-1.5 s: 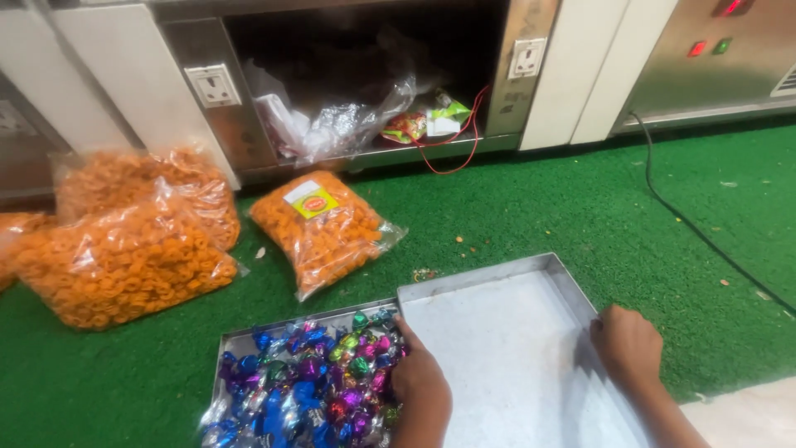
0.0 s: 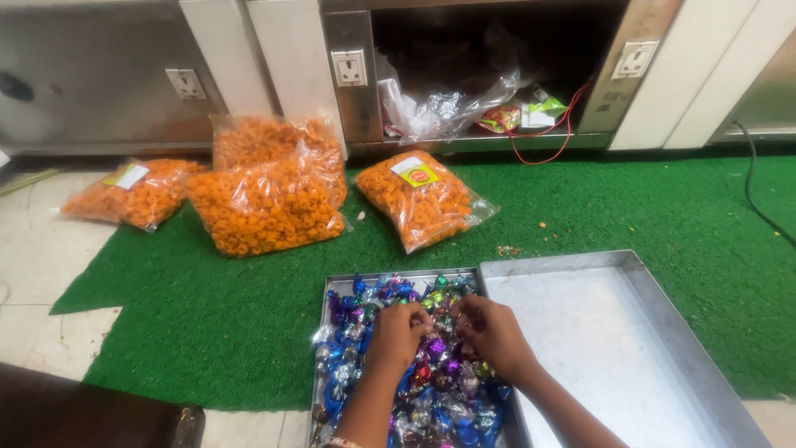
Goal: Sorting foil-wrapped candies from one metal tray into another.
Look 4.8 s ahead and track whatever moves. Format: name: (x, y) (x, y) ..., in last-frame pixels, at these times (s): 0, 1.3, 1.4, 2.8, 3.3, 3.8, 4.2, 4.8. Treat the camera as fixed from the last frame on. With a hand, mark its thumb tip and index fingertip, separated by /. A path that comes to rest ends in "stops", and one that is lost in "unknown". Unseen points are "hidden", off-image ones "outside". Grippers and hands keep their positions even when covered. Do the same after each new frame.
purple foil candy: hidden (419, 324) (421, 323) (547, 301) (537, 284) (507, 282) (505, 281) (499, 279)
left hand: (432, 329)/(431, 324) (420, 331)/(416, 321) (419, 340)/(414, 325) (519, 309)/(526, 287) (516, 298)/(505, 253) (500, 282)/(494, 255) (504, 291)/(497, 259) (470, 341)/(480, 309)
right hand: (460, 335)/(457, 315) (447, 354)/(431, 323) (443, 353)/(433, 318) (545, 301)/(540, 293) (528, 288)/(525, 280) (504, 287)/(499, 277) (506, 293)/(507, 266) (519, 340)/(517, 321)

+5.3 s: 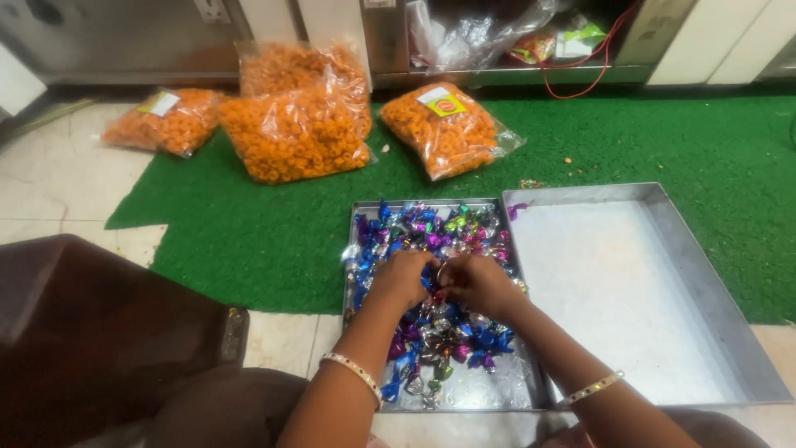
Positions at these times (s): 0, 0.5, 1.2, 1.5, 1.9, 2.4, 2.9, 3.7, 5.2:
red foil candy: (442, 294) (449, 307) (498, 233) (491, 245) (514, 228) (536, 224) (528, 219) (527, 211) (528, 210)
left hand: (426, 301)/(434, 266) (430, 290)/(431, 275) (433, 256)/(443, 250) (450, 253)/(457, 231) (442, 246)/(452, 233) (440, 243)/(441, 227) (492, 226)/(484, 213) (451, 222)/(451, 212) (505, 229)/(518, 227)
right hand: (444, 295)/(448, 285) (449, 323)/(443, 302) (489, 244)/(489, 233) (491, 259)/(489, 243) (520, 226)/(519, 225) (539, 229)/(544, 221) (526, 225)/(537, 218) (532, 218)/(535, 222) (551, 236)/(563, 222)

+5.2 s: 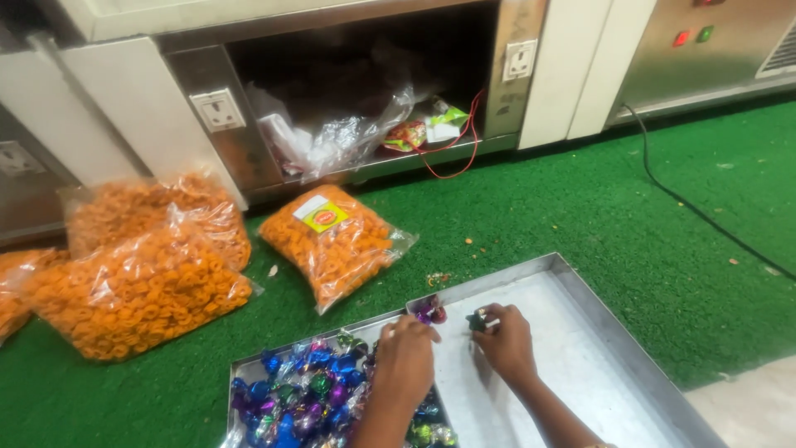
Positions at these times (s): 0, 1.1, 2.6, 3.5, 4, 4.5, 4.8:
dark green foil candy: (478, 322) (463, 308) stops
left hand: (422, 347)/(435, 339) (446, 375)/(441, 333) (278, 401)/(286, 374) outside/(303, 375) (317, 437)/(320, 376) (333, 418)/(332, 373) outside/(354, 397)
right hand: (474, 334)/(481, 314) (463, 318)/(470, 306) (355, 374)/(340, 352) (353, 437)/(341, 360) (369, 405)/(343, 352) (393, 384)/(359, 358) outside/(350, 389)

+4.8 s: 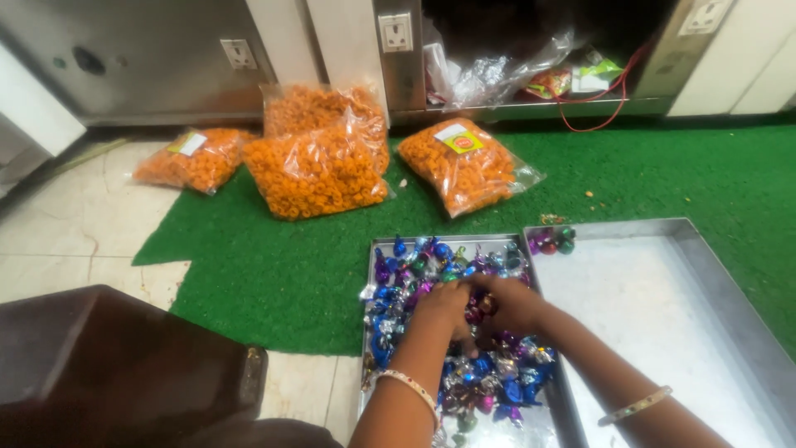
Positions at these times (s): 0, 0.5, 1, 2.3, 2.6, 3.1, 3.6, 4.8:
blue foil candy: hidden hidden hidden hidden hidden (536, 255) (603, 262) (588, 246)
left hand: (469, 354)/(468, 289) (443, 360)/(447, 332) (440, 355)/(445, 331) (463, 307)/(458, 288) (445, 311)/(448, 286) (466, 298)/(458, 280) (552, 276)/(555, 262) (559, 271)/(560, 251)
right hand: (483, 335)/(464, 283) (492, 391)/(468, 324) (482, 349)/(475, 335) (481, 292)/(481, 288) (465, 314)/(476, 287) (520, 263)/(520, 251) (611, 259)/(609, 246) (578, 263)/(596, 252)

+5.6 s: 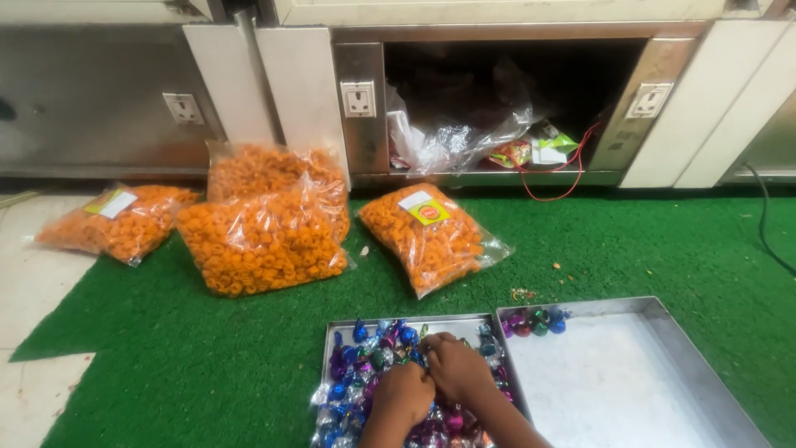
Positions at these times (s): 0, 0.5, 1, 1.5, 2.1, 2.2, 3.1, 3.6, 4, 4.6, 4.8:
lime green foil candy: hidden (454, 337) (561, 311) (593, 327) (578, 316) stops
teal foil candy: hidden hidden hidden hidden hidden hidden hidden hidden hidden (417, 363) (427, 388)
left hand: (426, 377)/(421, 384) (411, 380)/(389, 345) (478, 325)/(480, 318) (592, 366)/(588, 329) (575, 362)/(569, 325) (575, 366)/(569, 327) (500, 369)/(502, 354) (420, 386)/(407, 344) (416, 384)/(418, 369) (413, 373)/(424, 347) (424, 387)/(435, 368)
right hand: (432, 352)/(426, 351) (441, 354)/(450, 319) (554, 323)/(559, 305) (591, 340)/(596, 320) (575, 328)/(587, 311) (576, 330)/(591, 311) (530, 365)/(534, 357) (422, 378)/(420, 326) (434, 399)/(425, 343) (441, 397)/(436, 369) (453, 413)/(438, 378)

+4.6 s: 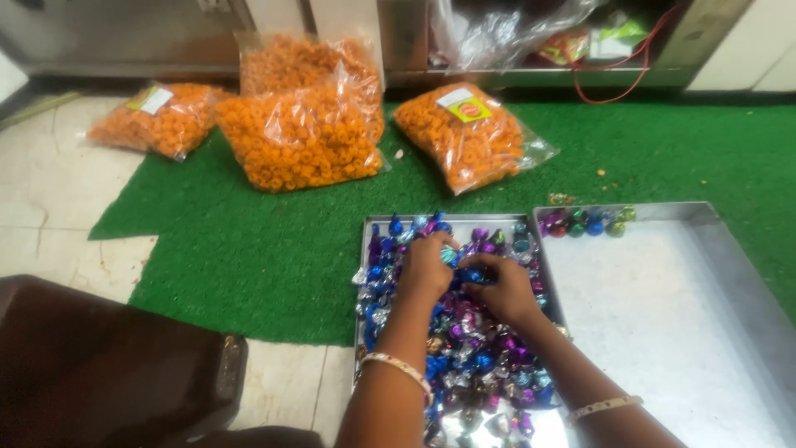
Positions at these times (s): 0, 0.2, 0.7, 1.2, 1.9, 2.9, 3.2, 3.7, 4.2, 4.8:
teal foil candy: (448, 255) (455, 277) (463, 296) (487, 264) (642, 246) (639, 232) (639, 223) stops
left hand: (442, 268)/(454, 246) (452, 280)/(463, 265) (451, 310)/(455, 283) (455, 270)/(476, 239) (517, 316)/(529, 286) (492, 300)/(503, 288) (490, 305)/(501, 281) (475, 301)/(467, 277) (471, 266)/(471, 256) (526, 244)/(536, 233)
right hand: (467, 290)/(464, 265) (477, 304)/(466, 273) (479, 315)/(463, 290) (484, 270)/(486, 260) (630, 257)/(644, 244) (630, 245)/(642, 227) (633, 256)/(652, 244) (522, 232)/(525, 220) (492, 269)/(488, 248) (654, 227)/(677, 219)

